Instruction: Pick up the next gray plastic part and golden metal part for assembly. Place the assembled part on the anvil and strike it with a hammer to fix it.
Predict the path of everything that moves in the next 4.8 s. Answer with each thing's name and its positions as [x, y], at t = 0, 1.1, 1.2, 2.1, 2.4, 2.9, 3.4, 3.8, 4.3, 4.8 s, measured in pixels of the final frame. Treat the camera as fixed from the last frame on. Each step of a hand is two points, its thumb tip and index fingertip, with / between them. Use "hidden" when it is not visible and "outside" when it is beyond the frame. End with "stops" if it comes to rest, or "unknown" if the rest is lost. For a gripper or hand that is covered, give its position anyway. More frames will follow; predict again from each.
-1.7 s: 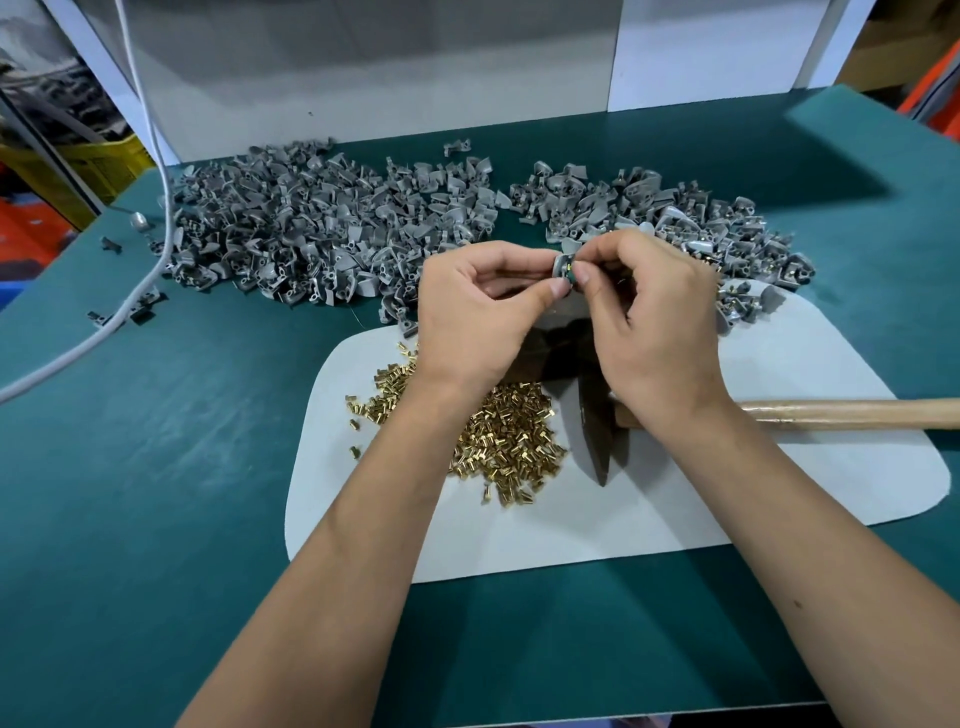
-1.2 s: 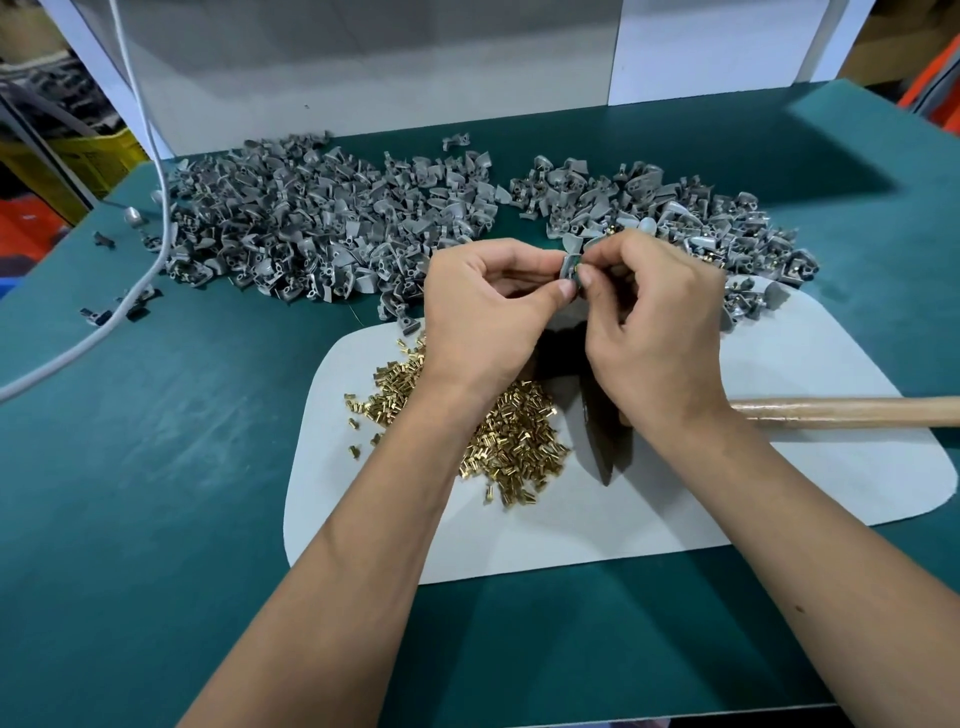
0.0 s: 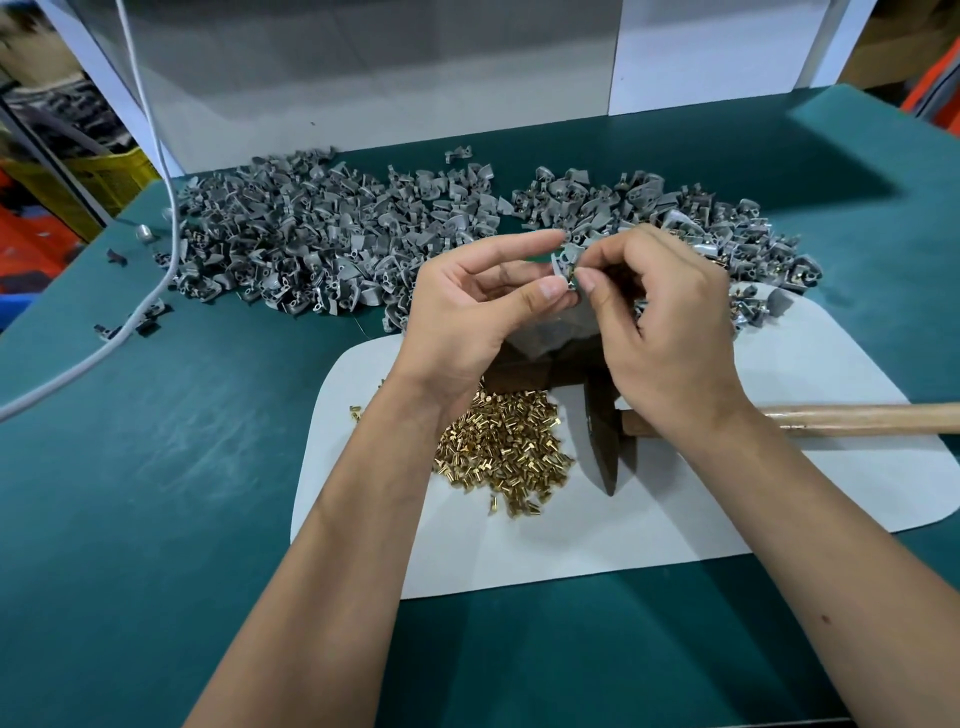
hammer with wooden handle: [602, 426] [602, 426] [601, 425] [577, 254] [579, 257] [607, 198] [580, 232] [578, 258] [592, 256] [602, 418]
small gray plastic part: [566, 264] [566, 317] stops
left hand: [557, 296]/[553, 249] [550, 326]/[550, 319] [551, 325]/[551, 318] [553, 329]/[551, 320] [552, 330]/[550, 319] [553, 329]/[551, 318] [553, 328]/[551, 317] [551, 326]/[551, 315] [547, 326]/[550, 317] [547, 317]/[556, 316]
right hand: [591, 267]/[587, 268] [622, 452]/[628, 411] [619, 446]/[625, 408] [582, 273]/[614, 302] [582, 275]/[612, 300] [593, 241]/[606, 261] [588, 245]/[610, 265] [581, 263]/[598, 285] [589, 275]/[638, 301] [622, 410]/[643, 400]

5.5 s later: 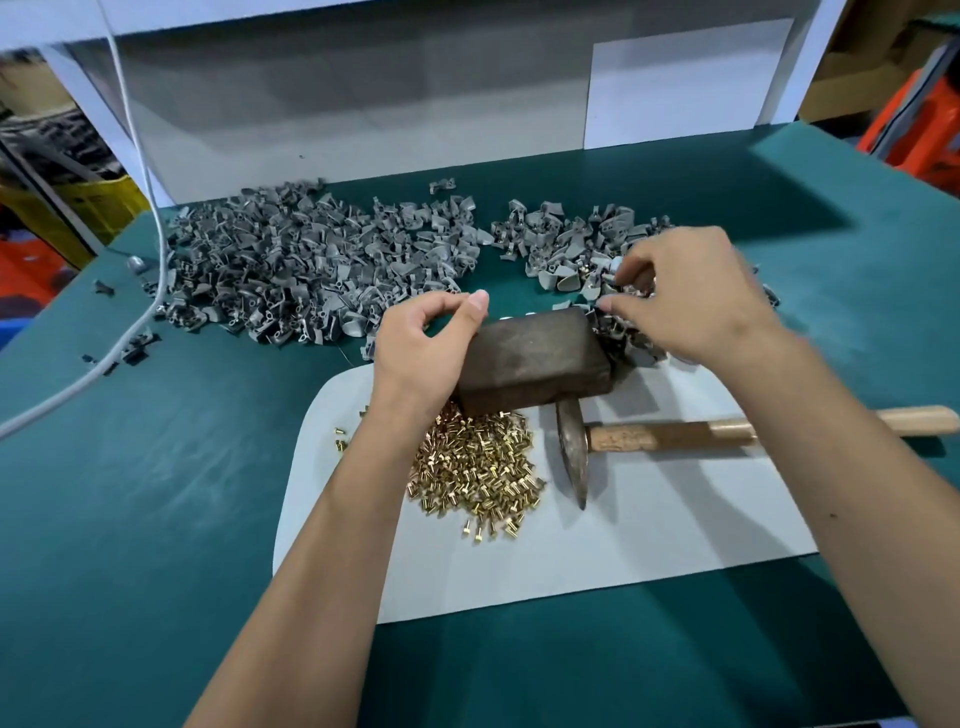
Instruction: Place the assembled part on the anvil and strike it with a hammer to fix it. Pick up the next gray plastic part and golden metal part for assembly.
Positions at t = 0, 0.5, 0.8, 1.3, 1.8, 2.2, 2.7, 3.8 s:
small gray plastic part: hidden hidden hidden [455, 282] [287, 279] [324, 280] [457, 278] [539, 322]
small golden rivet: hidden hidden hidden hidden hidden hidden [494, 331] [542, 324]
left hand: [480, 293]/[488, 317] [461, 290]/[465, 308] [454, 291]/[459, 310] [445, 293]/[452, 275] [286, 279]/[282, 272] [319, 281]/[321, 268] [452, 297]/[449, 277] [533, 334]/[531, 323]
right hand: [596, 300]/[616, 288] [509, 253]/[474, 238] [485, 255]/[447, 246] [452, 278]/[455, 282] [378, 457]/[368, 450] [365, 495]/[377, 476] [495, 321]/[494, 323] [555, 318]/[574, 317]

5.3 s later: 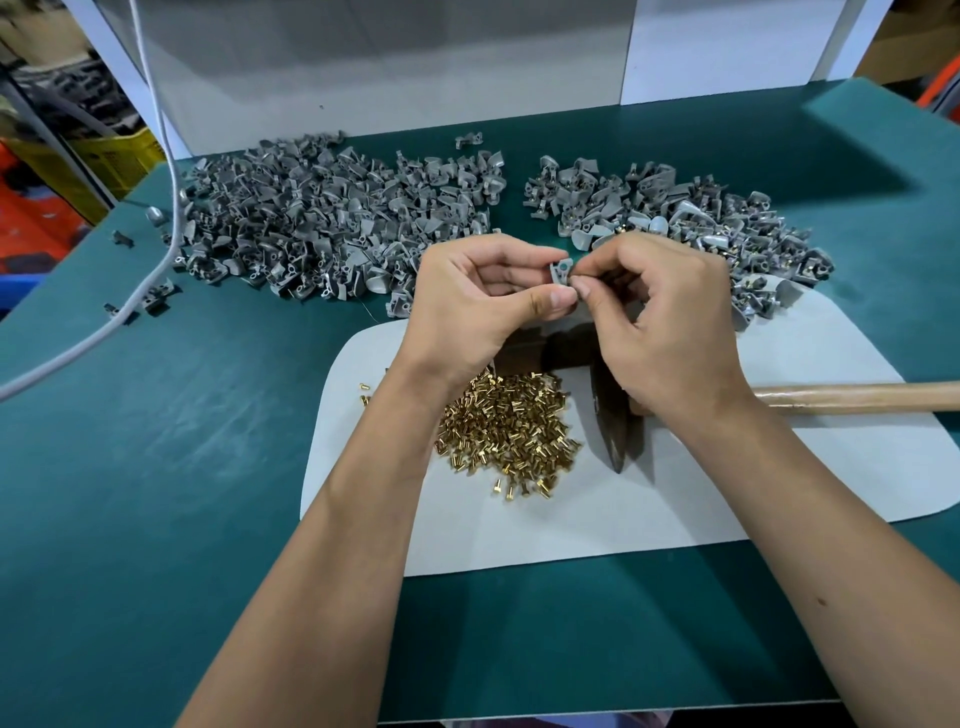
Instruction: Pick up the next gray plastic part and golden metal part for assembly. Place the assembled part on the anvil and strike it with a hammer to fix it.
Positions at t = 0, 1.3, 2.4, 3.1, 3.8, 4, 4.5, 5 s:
hammer with wooden handle: [610, 408] [608, 229] [587, 236] [623, 165] [608, 398] [608, 407] stops
small gray plastic part: [561, 272] [559, 307] [558, 305] [557, 303] [560, 303] [563, 305] hidden hidden
left hand: [566, 306]/[558, 265] [544, 317]/[538, 308] [545, 317]/[543, 303] [544, 316]/[544, 305] [540, 306]/[544, 305] [542, 307]/[548, 305] [449, 269]/[454, 284] [409, 313]/[414, 303]
right hand: [582, 275]/[582, 276] [616, 250]/[643, 291] [600, 238]/[617, 260] [611, 202]/[620, 218] [629, 411]/[641, 384] [600, 330]/[628, 319] [581, 263]/[623, 278] [534, 296]/[546, 279]

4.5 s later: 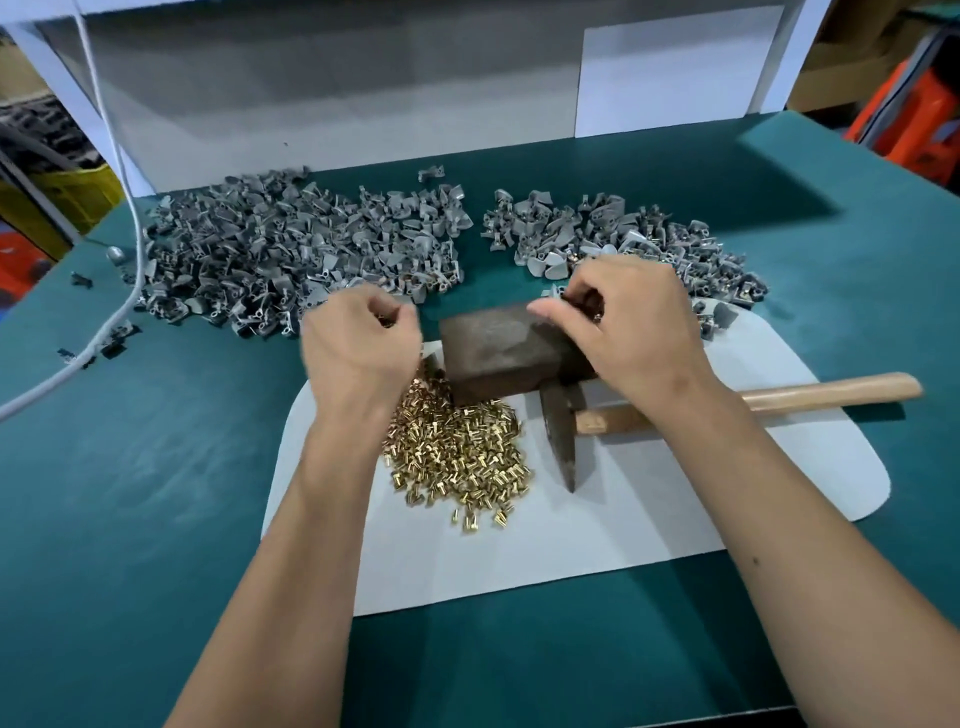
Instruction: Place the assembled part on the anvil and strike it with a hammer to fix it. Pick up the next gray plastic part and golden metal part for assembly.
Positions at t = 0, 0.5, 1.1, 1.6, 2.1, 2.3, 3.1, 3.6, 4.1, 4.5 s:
small gray plastic part: hidden [374, 342] [295, 303] [400, 270] [497, 295] [501, 298] [513, 307] [504, 299] [529, 284] [528, 292]
small golden rivet: hidden hidden hidden hidden [508, 297] [510, 301] [522, 312] [511, 302] hidden hidden
left hand: [407, 305]/[411, 319] [370, 347]/[374, 338] [301, 307]/[287, 306] [391, 283]/[397, 263] [499, 316]/[492, 283] [503, 323]/[498, 289] [515, 334]/[507, 296] [500, 325]/[502, 288] [526, 318]/[515, 285] [524, 315]/[523, 298]
right hand: [529, 298]/[570, 309] [483, 332]/[495, 315] [310, 473]/[315, 468] [432, 313]/[436, 316] [517, 291]/[507, 283] [519, 294]/[510, 287] [532, 310]/[524, 311] [529, 297]/[521, 293] [553, 283]/[548, 284] [551, 291]/[546, 291]

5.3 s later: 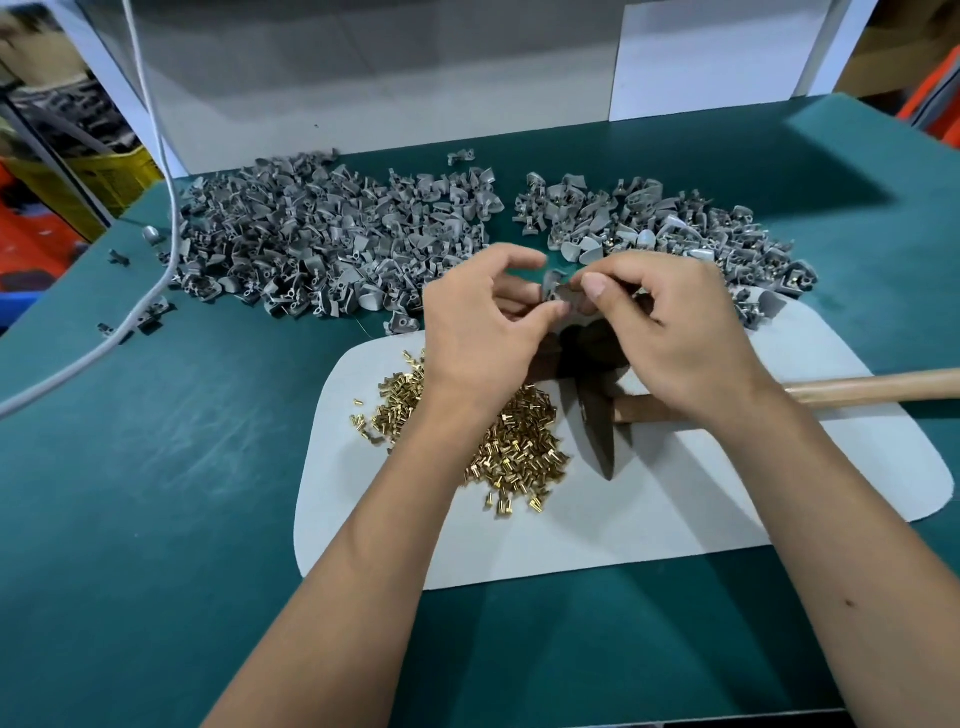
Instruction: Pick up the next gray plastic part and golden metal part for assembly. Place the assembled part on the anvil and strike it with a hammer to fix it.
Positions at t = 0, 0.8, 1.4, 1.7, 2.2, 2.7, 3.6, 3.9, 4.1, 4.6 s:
hammer with wooden handle: [597, 411] [614, 264] [590, 232] [581, 245] [573, 254] [601, 178] [590, 416] stops
small gray plastic part: [552, 285] [554, 314] [556, 314] [556, 313] [549, 315] [553, 312] [555, 314] [558, 308] hidden hidden
left hand: [564, 309]/[544, 272] [540, 322]/[540, 315] [538, 323]/[542, 319] [537, 324]/[539, 319] [535, 323]/[535, 316] [537, 322]/[534, 320] [536, 316]/[542, 314] [536, 305]/[542, 310] [457, 284]/[458, 292] [375, 337]/[394, 332]
right hand: [590, 279]/[575, 287] [631, 274]/[647, 314] [608, 229]/[617, 253] [598, 236]/[611, 257] [580, 260]/[599, 284] [607, 194]/[619, 211] [585, 368]/[615, 363] [548, 322]/[551, 303] [579, 280]/[607, 295] [571, 283]/[585, 286]

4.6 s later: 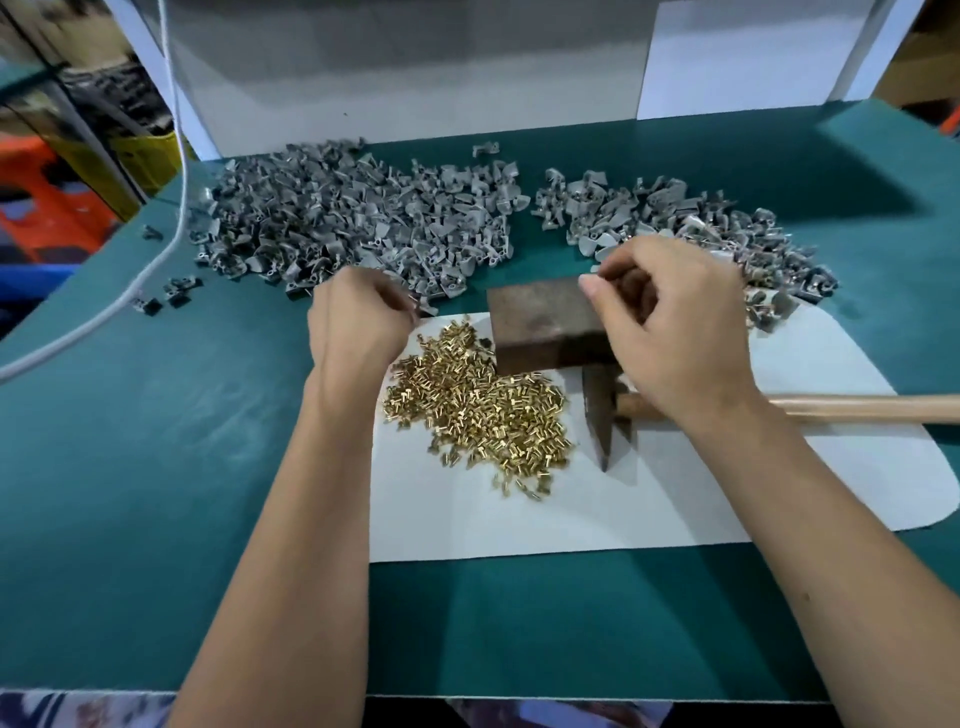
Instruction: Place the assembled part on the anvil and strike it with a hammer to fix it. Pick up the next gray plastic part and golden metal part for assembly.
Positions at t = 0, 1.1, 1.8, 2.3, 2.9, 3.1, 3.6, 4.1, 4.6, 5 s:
small gray plastic part: hidden [345, 274] [449, 243] [465, 259] [540, 276] [552, 285] [567, 279] [565, 286] [560, 273] [578, 258]
left hand: [393, 320]/[412, 317] [347, 291]/[334, 269] [436, 235]/[449, 233] [455, 249]/[464, 241] [535, 256]/[548, 235] [548, 263]/[552, 266] [555, 301]/[562, 269] [560, 318]/[558, 282] [553, 302]/[554, 267] [563, 292]/[558, 257]
right hand: [588, 275]/[602, 279] [410, 378]/[402, 386] [566, 291]/[547, 280] [652, 268]/[640, 260] [588, 275]/[575, 252] [573, 285]/[585, 249] [587, 283]/[591, 260] [599, 302]/[593, 300] [585, 284]/[589, 266] [604, 264]/[601, 261]

